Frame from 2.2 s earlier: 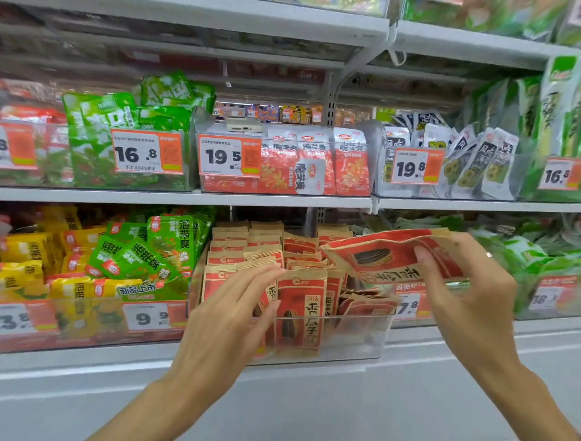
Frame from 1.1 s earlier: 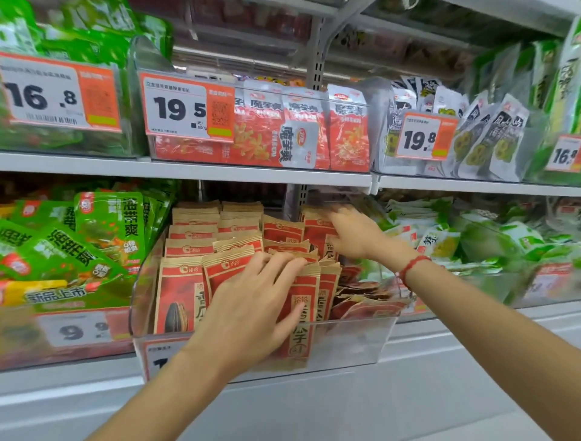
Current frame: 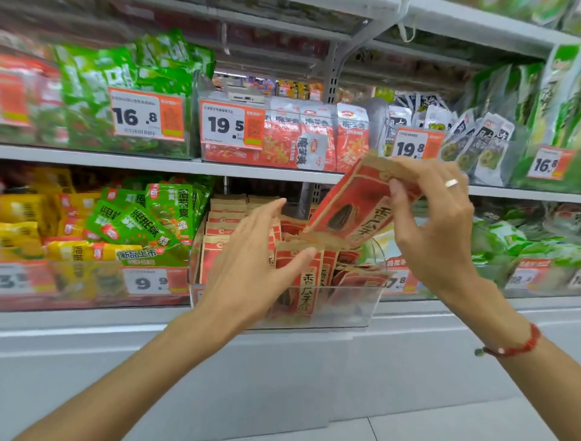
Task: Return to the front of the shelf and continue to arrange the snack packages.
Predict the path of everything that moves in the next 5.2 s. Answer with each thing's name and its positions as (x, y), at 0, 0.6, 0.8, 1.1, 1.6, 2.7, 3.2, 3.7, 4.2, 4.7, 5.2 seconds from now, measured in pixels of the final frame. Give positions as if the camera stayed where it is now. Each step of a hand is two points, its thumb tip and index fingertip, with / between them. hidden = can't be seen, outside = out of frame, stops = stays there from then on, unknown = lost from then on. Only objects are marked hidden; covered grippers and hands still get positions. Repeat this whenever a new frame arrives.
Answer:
red sunflower seed packets: (363, 202) (253, 286) (250, 295) (268, 303) (264, 317) (257, 267) (252, 266) (270, 311) (247, 273) (280, 251) (236, 258)
left hand: (317, 249)/(292, 191) (243, 275)/(246, 277) (240, 279)/(243, 277) (278, 297)/(244, 261) (288, 330)/(271, 292) (241, 270)/(253, 270) (251, 274)/(248, 268) (280, 327)/(270, 289) (270, 282)/(241, 259) (263, 276)/(253, 259) (243, 257)/(246, 242)
right hand: (395, 182)/(388, 167) (276, 276)/(278, 263) (272, 283)/(276, 272) (276, 281)/(278, 277) (265, 290)/(268, 288) (291, 269)/(288, 260) (254, 313)/(274, 267) (284, 272)/(270, 264) (245, 317)/(260, 277) (290, 278)/(299, 246) (280, 275)/(289, 228)

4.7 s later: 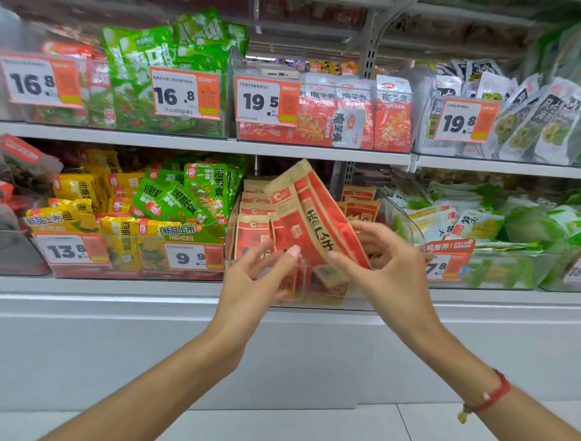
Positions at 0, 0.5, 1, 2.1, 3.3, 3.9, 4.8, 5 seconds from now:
red sunflower seed packets: (316, 227) (272, 233) (385, 214) (362, 211) hidden hidden hidden hidden
red sunflower seed packets: hidden hidden hidden hidden (395, 222) (293, 289) (280, 259) (270, 256)
left hand: (300, 250)/(288, 235) (280, 231)/(283, 217) (316, 219)/(314, 213) (330, 244)/(331, 214) (333, 219)/(332, 205) (281, 252)/(273, 239) (292, 268)/(276, 240) (293, 263)/(264, 231)
right hand: (326, 254)/(337, 222) (318, 248)/(327, 201) (421, 197)/(423, 185) (372, 228)/(365, 230) (439, 174)/(431, 148) (310, 244)/(306, 240) (296, 257)/(289, 244) (287, 265)/(279, 247)

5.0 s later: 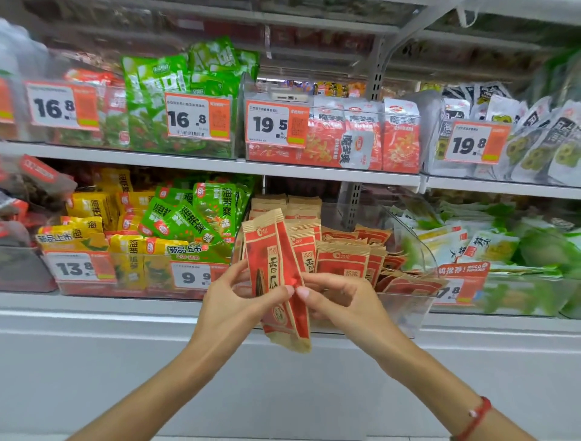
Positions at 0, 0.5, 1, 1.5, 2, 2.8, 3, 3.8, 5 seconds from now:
red sunflower seed packets: (277, 280) (286, 278) (291, 280) (302, 322) (300, 289) (315, 270) (356, 242) (362, 221) hidden
left hand: (301, 290)/(272, 254) (277, 279)/(274, 271) (298, 283)/(298, 258) (318, 323)/(300, 277) (282, 285)/(275, 262) (299, 270)/(301, 231) (334, 242)/(331, 201) (331, 259)/(328, 230) (343, 268)/(345, 224)
right hand: (294, 292)/(286, 272) (315, 289)/(311, 263) (291, 331)/(299, 277) (319, 286)/(306, 272) (318, 297)/(307, 287) (340, 252)/(346, 200) (380, 226)/(380, 214) (392, 241)/(369, 241) (446, 197)/(449, 181)

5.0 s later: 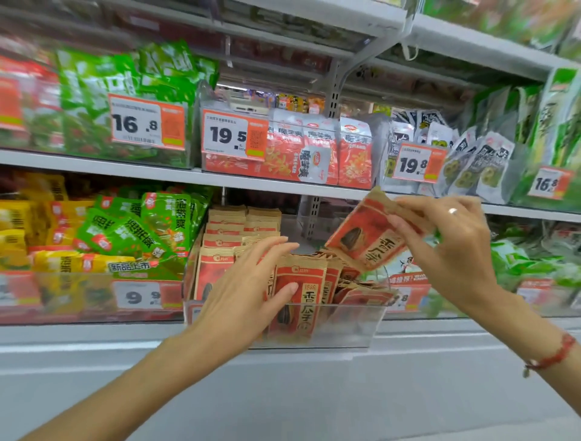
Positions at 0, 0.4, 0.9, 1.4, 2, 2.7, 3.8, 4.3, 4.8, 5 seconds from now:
red sunflower seed packets: (370, 233) (278, 316) (235, 322) (247, 303) (251, 296) (231, 305) (350, 233) (328, 244) (323, 246) (330, 235)
left hand: (300, 284)/(302, 239) (277, 303)/(277, 284) (227, 306)/(226, 296) (243, 303)/(238, 294) (234, 288)/(225, 273) (249, 289)/(255, 274) (295, 280)/(289, 232) (300, 280)/(305, 260) (301, 282)/(302, 256) (270, 306)/(310, 253)
right hand: (394, 214)/(397, 199) (288, 263)/(287, 243) (255, 306)/(258, 298) (239, 335)/(242, 296) (259, 314)/(256, 293) (251, 323)/(247, 307) (377, 246)/(381, 230) (340, 236)/(326, 233) (329, 246)/(323, 237) (361, 278)/(347, 265)

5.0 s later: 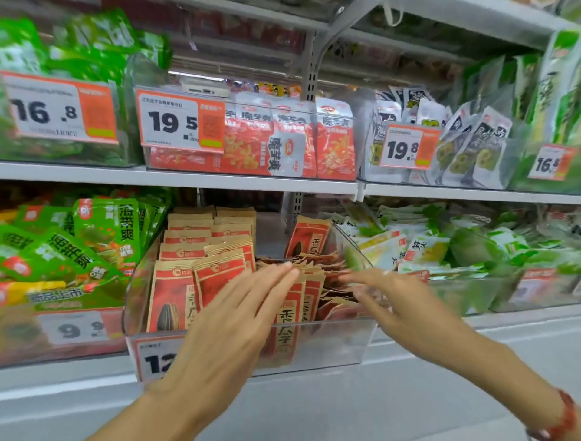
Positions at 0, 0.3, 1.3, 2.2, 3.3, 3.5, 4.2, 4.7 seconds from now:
clear plastic bin of seed packets: (254, 318) (254, 318) (254, 318) (254, 318) (267, 315) (262, 310) (250, 273) (254, 292)
left hand: (239, 332)/(284, 266) (289, 310)/(300, 251) (233, 281)/(219, 234) (226, 282)/(227, 231) (192, 360)/(197, 322) (196, 365)/(191, 338) (201, 284)/(193, 263) (201, 315)/(189, 294)
right hand: (348, 291)/(330, 276) (345, 300)/(328, 273) (321, 269)/(307, 236) (278, 272)/(279, 221) (324, 335)/(321, 313) (321, 333)/(321, 317) (303, 291)/(305, 286) (308, 308)/(307, 299)

